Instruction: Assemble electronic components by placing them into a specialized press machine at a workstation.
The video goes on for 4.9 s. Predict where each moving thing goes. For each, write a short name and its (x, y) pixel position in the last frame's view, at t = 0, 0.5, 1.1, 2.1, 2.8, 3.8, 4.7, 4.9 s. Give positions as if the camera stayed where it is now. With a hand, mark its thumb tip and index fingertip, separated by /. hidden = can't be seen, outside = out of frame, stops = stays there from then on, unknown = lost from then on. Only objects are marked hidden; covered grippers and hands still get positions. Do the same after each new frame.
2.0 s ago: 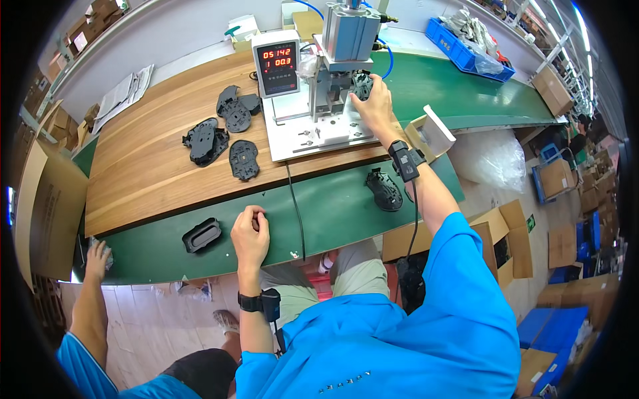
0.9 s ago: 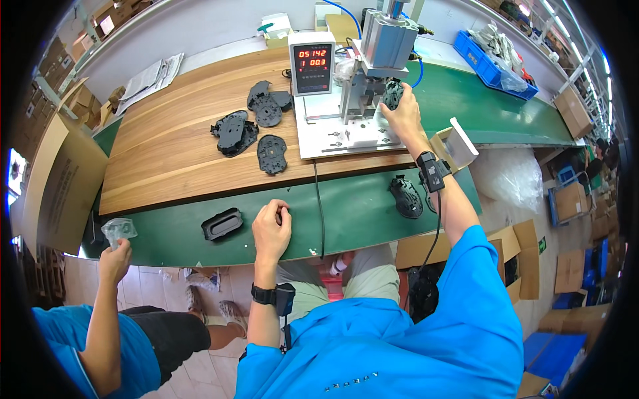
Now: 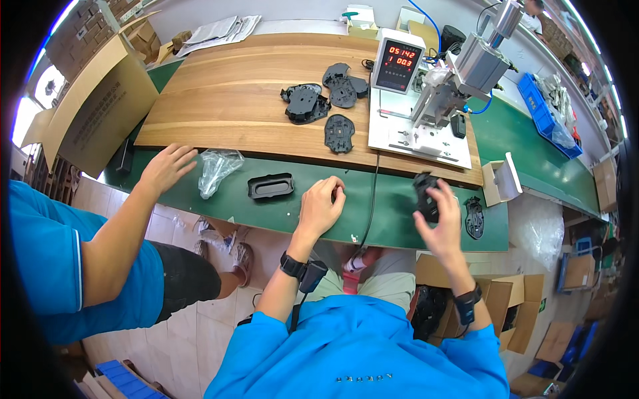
black plastic mouse base: (427, 197) (412, 206) stops
left hand: (340, 188)/(340, 187) (337, 170)/(339, 172) (318, 166)/(323, 168) (335, 172)/(337, 172) stops
right hand: (420, 214)/(432, 190) (322, 261)/(325, 243) (310, 265)/(302, 252) (327, 242)/(315, 236) unknown

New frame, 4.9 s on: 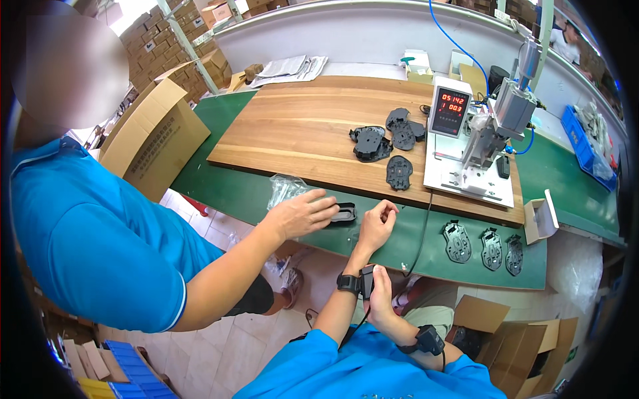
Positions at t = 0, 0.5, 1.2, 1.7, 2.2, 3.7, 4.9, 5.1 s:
left hand: (393, 210)/(395, 211) (390, 210)/(392, 213) (381, 205)/(384, 207) (378, 201)/(382, 201) (366, 262)/(371, 264) (341, 285)/(361, 283) (385, 322)/(386, 313) (389, 323)/(395, 316)
right hand: (377, 267)/(367, 270) (371, 278)/(369, 270) (352, 293)/(366, 259) (397, 260)/(390, 260) (384, 218)/(379, 222) (380, 222)/(377, 220) (383, 230)/(382, 228) (387, 239)/(386, 237)

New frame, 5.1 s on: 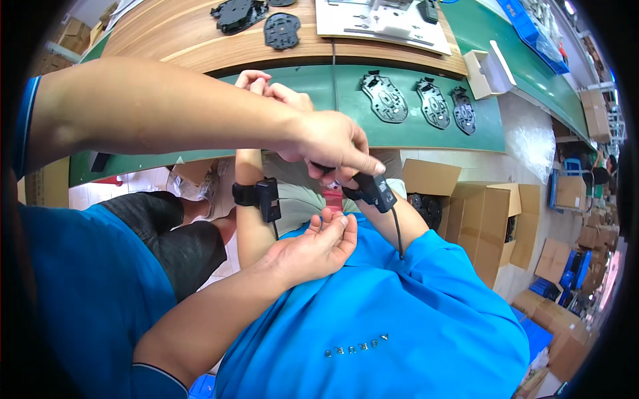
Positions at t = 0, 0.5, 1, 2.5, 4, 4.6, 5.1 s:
left hand: (331, 224)/(334, 213) (345, 191)/(365, 195) (370, 217)/(388, 223) (336, 199)/(350, 197) (244, 193)/(262, 185) (245, 197)/(268, 190) (255, 187)/(276, 191)
right hand: (291, 116)/(289, 114) (282, 116)/(281, 114) (270, 99)/(268, 100) (283, 116)/(282, 108) (273, 103)/(270, 102) (273, 102)/(271, 100) (283, 90)/(277, 91)

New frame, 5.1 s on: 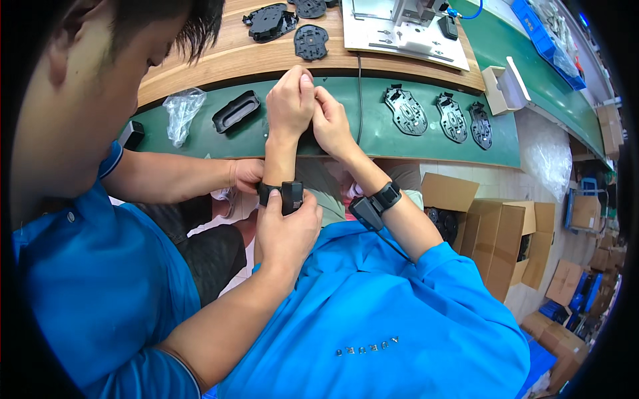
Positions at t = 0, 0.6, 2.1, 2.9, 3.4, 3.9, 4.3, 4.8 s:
black plastic mouse base: (406, 110) (406, 110) (406, 110) (406, 110) (406, 110) (402, 115) (400, 137) (407, 135)
left hand: (277, 188)/(297, 193) (270, 190)/(288, 193) (274, 196)/(292, 190) (245, 193)/(272, 198) (295, 90)/(296, 82) (303, 98)/(304, 91) (305, 101)/(306, 95) (306, 105)/(306, 97)
right hand: (309, 99)/(303, 99) (321, 89)/(310, 94) (318, 89)/(307, 95) (308, 93)/(301, 101) (318, 114)/(315, 118) (403, 167)/(408, 135) (404, 167)/(415, 153) (407, 164)/(419, 136)

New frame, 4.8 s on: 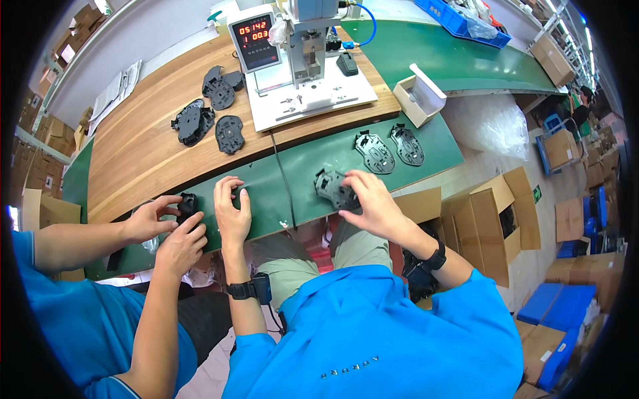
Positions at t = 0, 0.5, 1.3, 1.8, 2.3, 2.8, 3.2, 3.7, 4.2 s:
black plastic mouse base: (335, 189) (371, 148) (401, 133) (396, 140) (440, 244) hidden hidden hidden hidden
black plastic mouse base: (374, 152) (386, 145) (402, 136) (397, 142) (440, 247) hidden hidden hidden hidden
black plastic mouse base: (406, 145) (406, 145) (405, 137) (400, 144) (441, 248) hidden hidden hidden hidden
black oblong plastic tray: (186, 207) (186, 207) (186, 207) (186, 207) (186, 207) (186, 207) (186, 207) (374, 101) (412, 146)
left hand: (243, 191)/(241, 185) (242, 192)/(239, 185) (365, 108)/(371, 104) (241, 188)/(244, 176) (234, 187)/(234, 181) (227, 186)/(227, 179) (237, 188)/(234, 182) (245, 191)/(243, 183) (243, 191)/(241, 184)
right hand: (346, 212)/(346, 185) (373, 166)/(383, 133) (396, 145)/(412, 124) (392, 156)/(408, 130) (431, 251)/(448, 237) (403, 267)/(420, 261) (398, 151)/(412, 135) (372, 98)/(381, 85) (410, 146)/(411, 125)

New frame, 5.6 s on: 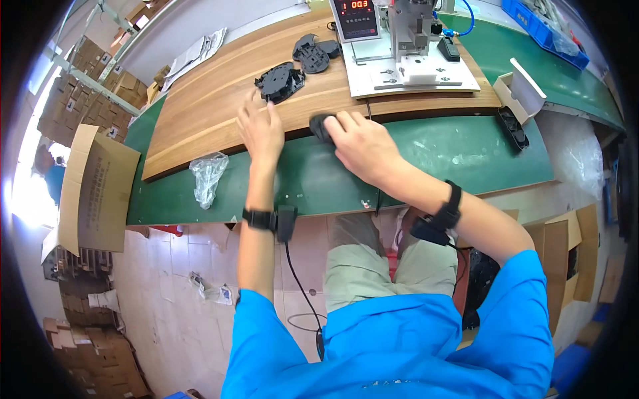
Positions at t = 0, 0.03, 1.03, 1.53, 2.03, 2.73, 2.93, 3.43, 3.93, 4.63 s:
black plastic mouse base: (323, 128) (328, 138) (424, 72) (421, 75) (418, 70) (422, 67) (423, 71) (418, 74) (422, 73) (428, 72)
black plastic mouse base: (279, 82) (279, 82) (276, 76) (320, 90) (316, 85) (319, 79) (322, 80) (315, 86) (309, 86) (325, 73)
left hand: (269, 107)/(254, 96) (273, 100)/(257, 89) (278, 82)/(262, 65) (320, 96)/(316, 84) (315, 91)/(316, 78) (322, 92)/(322, 77) (322, 95)/(322, 79) (315, 97)/(318, 82) (311, 93)/(313, 78) (327, 85)/(325, 67)
right hand: (343, 142)/(332, 125) (349, 146)/(339, 127) (440, 92)/(427, 76) (435, 92)/(424, 81) (429, 86)/(423, 79) (439, 95)/(426, 81) (439, 99)/(426, 86) (430, 90)/(419, 81) (433, 90)/(425, 83) (441, 92)/(435, 81)

